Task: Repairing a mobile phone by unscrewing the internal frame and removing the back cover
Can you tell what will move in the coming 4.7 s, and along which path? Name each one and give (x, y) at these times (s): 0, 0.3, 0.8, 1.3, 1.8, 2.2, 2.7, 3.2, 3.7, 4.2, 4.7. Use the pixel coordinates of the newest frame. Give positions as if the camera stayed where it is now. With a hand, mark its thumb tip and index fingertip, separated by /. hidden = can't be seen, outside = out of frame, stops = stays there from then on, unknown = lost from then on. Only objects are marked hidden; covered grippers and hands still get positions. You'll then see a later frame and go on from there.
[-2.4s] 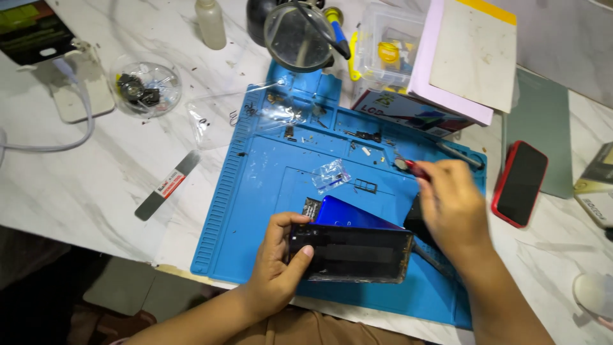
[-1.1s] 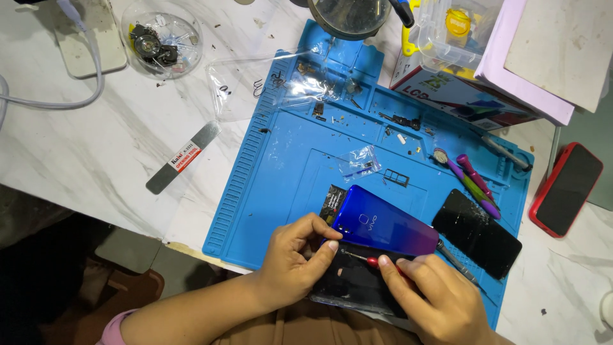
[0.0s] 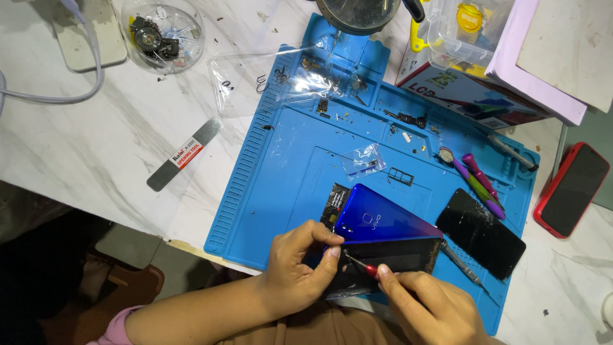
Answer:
red precision screwdriver: (381, 275) (378, 274) (386, 270) (385, 271) (389, 276) (391, 286) (382, 275) (384, 285) (428, 325) (416, 316) (410, 310)
cyan-blue phone back cover: (375, 267) (377, 263) (379, 270) (380, 269) (378, 270) (377, 273) (372, 280) (370, 281) (379, 258) (383, 251) (372, 245)
left hand: (337, 247)/(338, 244) (334, 244)/(336, 241) (335, 241)/(336, 240) (336, 244)/(338, 241) (339, 251)/(341, 247) (343, 262)/(343, 260) (336, 270)/(334, 269) (335, 265)/(336, 259) (355, 318)/(348, 325) (359, 321)/(353, 330) (360, 316)/(357, 321)
right hand: (385, 294)/(381, 267) (380, 283)/(381, 266) (390, 270)/(386, 263) (390, 271)/(385, 264) (399, 279)/(388, 271) (392, 292)/(408, 306) (399, 289)/(388, 274) (397, 290)/(389, 281) (434, 316)/(434, 318) (434, 305)/(415, 308) (421, 298)/(409, 298)

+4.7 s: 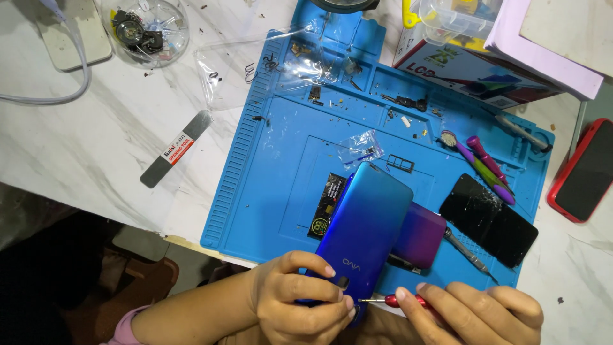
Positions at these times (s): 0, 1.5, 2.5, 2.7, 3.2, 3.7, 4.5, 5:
red precision screwdriver: (404, 301) (302, 255) (286, 252) (289, 252) (300, 251) (351, 250) (419, 234) (441, 160)
cyan-blue phone back cover: (362, 236) (266, 204) (265, 202) (267, 202) (267, 202) (262, 204) (206, 195) (217, 167)
left hand: (348, 309)/(347, 313) (254, 265)/(264, 261) (254, 261)/(257, 261) (253, 262)/(259, 261) (254, 260)/(258, 259) (253, 265)/(256, 266) (182, 253)/(156, 247) (196, 236)/(168, 201)
right hand: (416, 289)/(403, 289) (320, 258)/(306, 248) (297, 253)/(308, 258) (299, 253)/(311, 258) (327, 259)/(310, 245) (377, 262)/(362, 242) (436, 248)/(427, 223) (457, 172)/(454, 158)

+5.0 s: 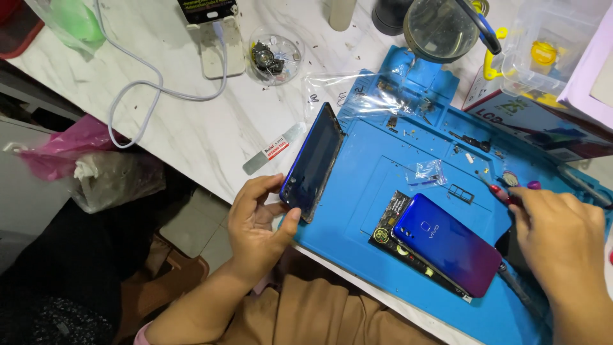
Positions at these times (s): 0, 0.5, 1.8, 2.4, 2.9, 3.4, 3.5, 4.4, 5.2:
cyan-blue phone back cover: (313, 163) (338, 173) (344, 173) (351, 160) (345, 151) stops
blue-purple phone back cover: (447, 244) (447, 244) (447, 244) (447, 244) (452, 245) (434, 247) (435, 247) (466, 232) (474, 228)
left hand: (294, 211)/(279, 179) (328, 227)/(315, 202) (321, 223)/(311, 197) (325, 199)/(323, 171) (422, 251)/(455, 229) (391, 244)/(460, 219) (389, 240)/(460, 220) (432, 217)/(449, 210) (444, 201)/(457, 195)
right hand: (516, 209)/(514, 196) (349, 207)/(347, 200) (342, 196)/(341, 193) (448, 238)/(446, 235) (518, 260)/(517, 258) (534, 254)/(537, 250) (531, 252)/(534, 249) (436, 263)/(435, 267) (442, 265)/(459, 256)

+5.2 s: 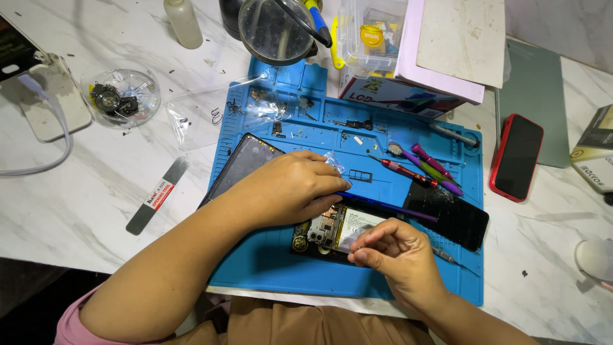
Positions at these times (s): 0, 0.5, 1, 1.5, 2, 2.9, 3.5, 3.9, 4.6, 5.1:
blue-purple phone back cover: (381, 205) (373, 193) (354, 188) (353, 188) (352, 189) (359, 190) (360, 187) (366, 175) (387, 164) (378, 157)
left hand: (338, 197)/(349, 188) (335, 187)/(346, 181) (335, 183)/(329, 185) (334, 186)/(331, 184) (336, 186)/(333, 186) (341, 187)/(341, 179) (341, 184)/(341, 178) (337, 176)/(331, 174) (333, 190)/(329, 183) (330, 182)/(337, 172)
right hand: (357, 256)/(368, 242) (371, 213)/(368, 210) (349, 187)/(350, 192) (348, 181)/(354, 191) (349, 180)/(355, 190) (348, 183)/(357, 191) (353, 179)/(357, 189) (379, 206)/(377, 204) (381, 214)/(369, 206) (362, 201)/(353, 201)

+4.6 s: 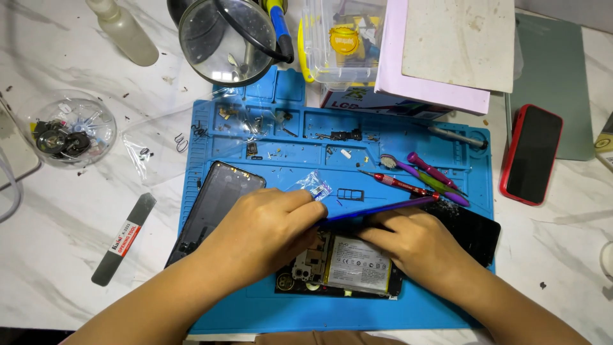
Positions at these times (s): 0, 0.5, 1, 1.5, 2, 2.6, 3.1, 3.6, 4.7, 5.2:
blue-purple phone back cover: (366, 212) (356, 202) (355, 196) (353, 195) (354, 196) (353, 197) stops
left hand: (313, 227)/(307, 222) (309, 217)/(315, 207) (311, 210)/(315, 201) (310, 210)/(314, 196) (309, 211)/(312, 199) (309, 211)/(310, 199) (310, 211)/(309, 200) (309, 211)/(309, 200) (312, 213)/(310, 202) (311, 213)/(308, 206)
right hand: (373, 241)/(359, 233) (349, 233)/(340, 231) (345, 225)/(340, 228) (360, 225)/(359, 221) (362, 230)/(357, 222) (364, 238)/(362, 238) (363, 250)/(366, 249) (356, 235)/(358, 234) (354, 235)/(356, 228) (345, 220)/(338, 225)

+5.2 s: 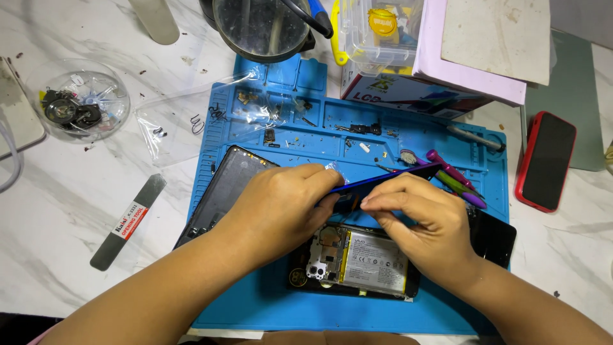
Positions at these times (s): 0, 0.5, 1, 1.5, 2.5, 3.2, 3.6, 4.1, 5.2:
blue-purple phone back cover: (375, 187) (375, 189) (376, 189) (377, 188) (371, 197) (374, 200) (378, 207) (373, 208) (375, 212)
left hand: (333, 199)/(330, 191) (333, 196)/(325, 195) (332, 197)/(342, 184) (332, 196)/(341, 182) (335, 203)/(343, 189) (337, 205)/(344, 194) (336, 202)/(343, 202) (339, 204)/(341, 200) (339, 205)/(332, 206)
right hand: (371, 205)/(364, 209) (363, 225)/(365, 219) (362, 235)/(366, 237) (363, 227)/(364, 224) (351, 198)/(365, 209) (353, 196)/(366, 187) (355, 200)/(366, 199) (355, 197)/(364, 200) (354, 199)/(361, 203)

